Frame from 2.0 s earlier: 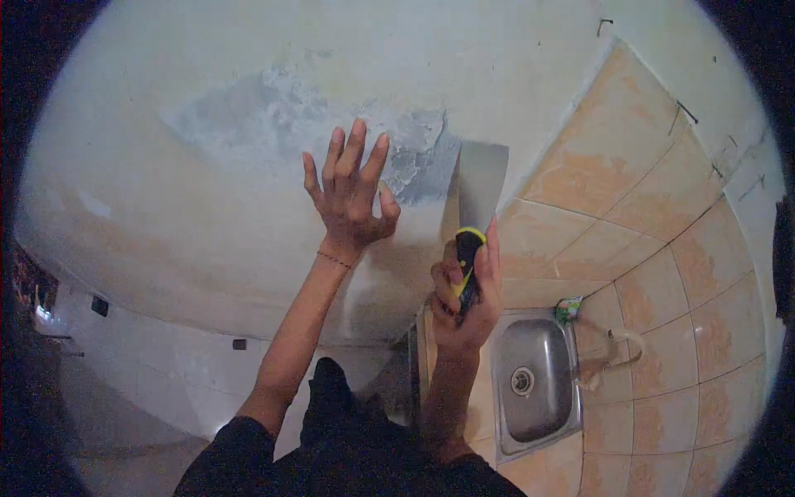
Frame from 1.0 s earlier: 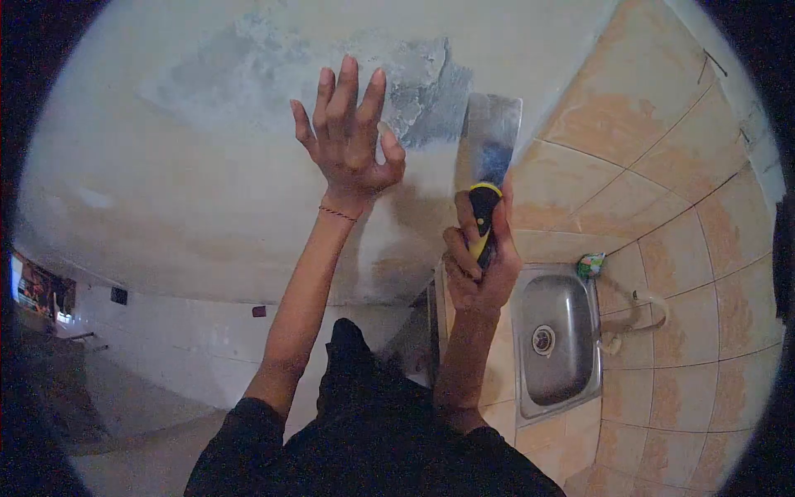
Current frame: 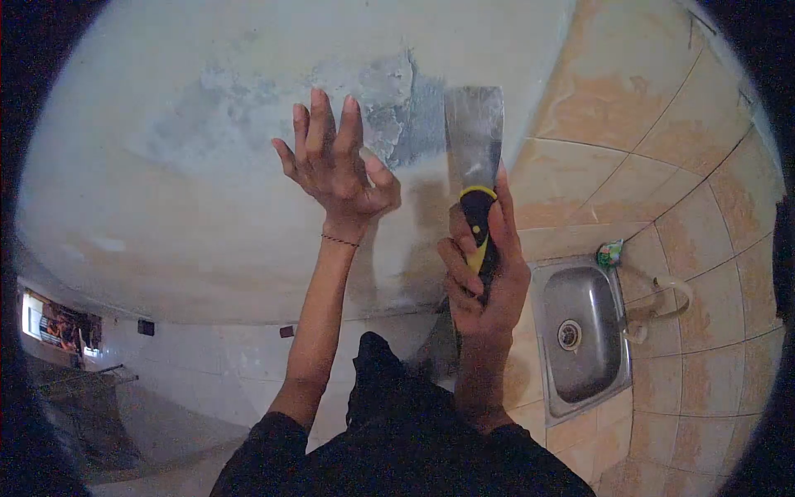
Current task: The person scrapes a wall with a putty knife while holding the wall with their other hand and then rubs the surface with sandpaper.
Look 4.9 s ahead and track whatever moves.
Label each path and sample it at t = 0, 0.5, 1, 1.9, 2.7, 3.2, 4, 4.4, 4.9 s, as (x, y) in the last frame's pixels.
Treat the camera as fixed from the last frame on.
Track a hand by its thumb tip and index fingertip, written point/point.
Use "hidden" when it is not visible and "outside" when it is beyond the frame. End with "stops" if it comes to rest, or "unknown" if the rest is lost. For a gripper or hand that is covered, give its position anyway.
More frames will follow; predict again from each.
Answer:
putty knife with black and yellow handle: (477, 185) (474, 197) (470, 200) (474, 193) (472, 198) (466, 202) (471, 197) (475, 186) (477, 183)
right hand: (504, 208)/(493, 165) (501, 211)/(489, 171) (499, 215)/(484, 173) (497, 213)/(486, 172) (494, 214)/(485, 173) (490, 220)/(482, 179) (495, 214)/(486, 173) (503, 206)/(491, 169) (502, 205)/(492, 165)

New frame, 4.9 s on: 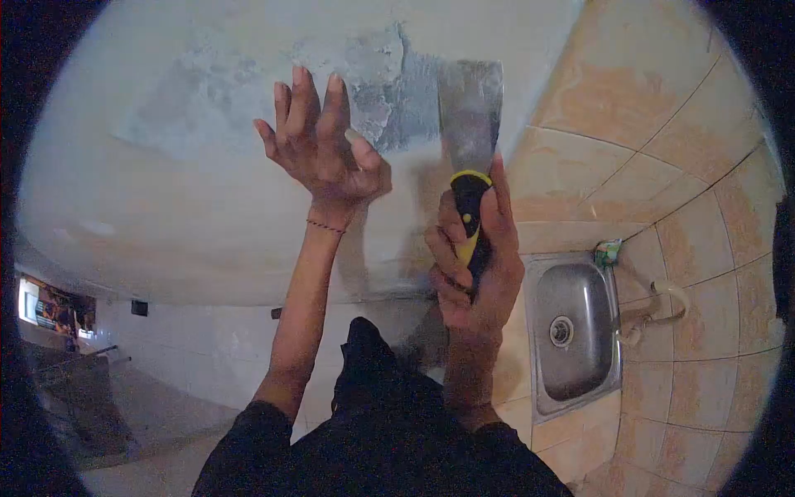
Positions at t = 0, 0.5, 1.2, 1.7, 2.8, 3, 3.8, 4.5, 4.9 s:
putty knife with black and yellow handle: (471, 173) (470, 174) (468, 189) (466, 189) (473, 166) (472, 191) (441, 178) (429, 179) (421, 188)
right hand: (498, 198)/(489, 153) (501, 201)/(488, 154) (497, 208)/(489, 160) (495, 209)/(486, 164) (507, 195)/(482, 147) (473, 224)/(487, 161) (430, 213)/(430, 157) (419, 213)/(416, 158) (415, 212)/(413, 163)

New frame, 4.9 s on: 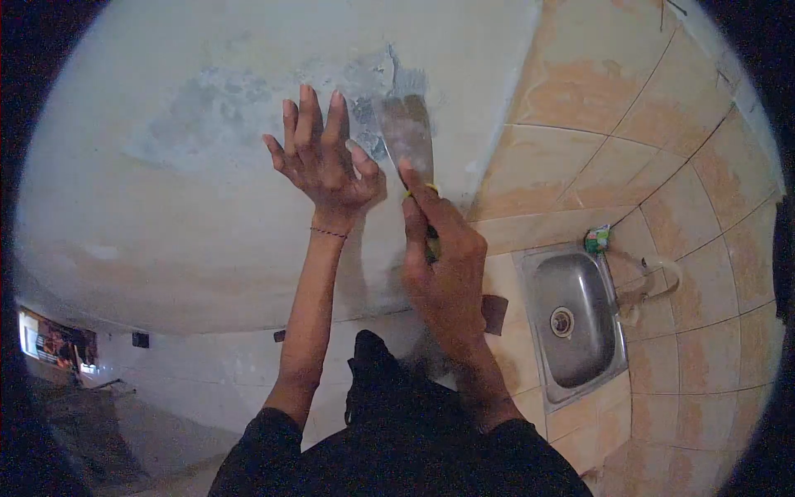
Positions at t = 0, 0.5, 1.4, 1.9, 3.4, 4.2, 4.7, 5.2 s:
putty knife with black and yellow handle: (417, 183) (423, 179) (443, 220) (439, 204) (446, 187) (443, 187) (446, 183) (447, 193)
right hand: (414, 205)/(409, 162) (418, 198)/(413, 161) (442, 240)/(441, 204) (431, 227)/(437, 205) (472, 203)/(446, 174) (471, 205)/(443, 202) (474, 200)/(448, 201) (472, 210)/(450, 219)

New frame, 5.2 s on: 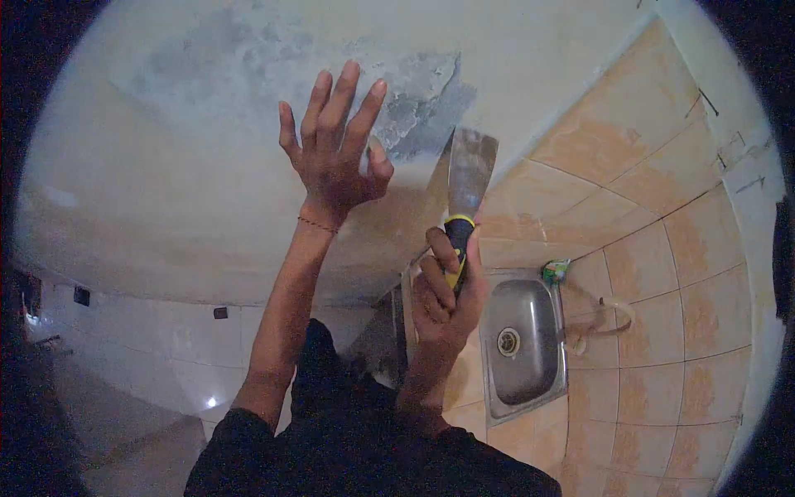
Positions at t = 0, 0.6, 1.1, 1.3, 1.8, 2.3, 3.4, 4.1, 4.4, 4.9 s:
putty knife with black and yellow handle: (461, 214) (466, 207) (466, 207) (464, 217) (468, 203) (468, 210) (474, 216) (476, 207) stops
right hand: (480, 235)/(460, 240) (486, 228)/(476, 204) (490, 228)/(477, 197) (489, 235)/(471, 215) (490, 226)/(474, 190) (488, 227)/(472, 198) (504, 234)/(475, 227) (502, 224)/(488, 188) (500, 223)/(487, 188) (510, 218)/(486, 181)

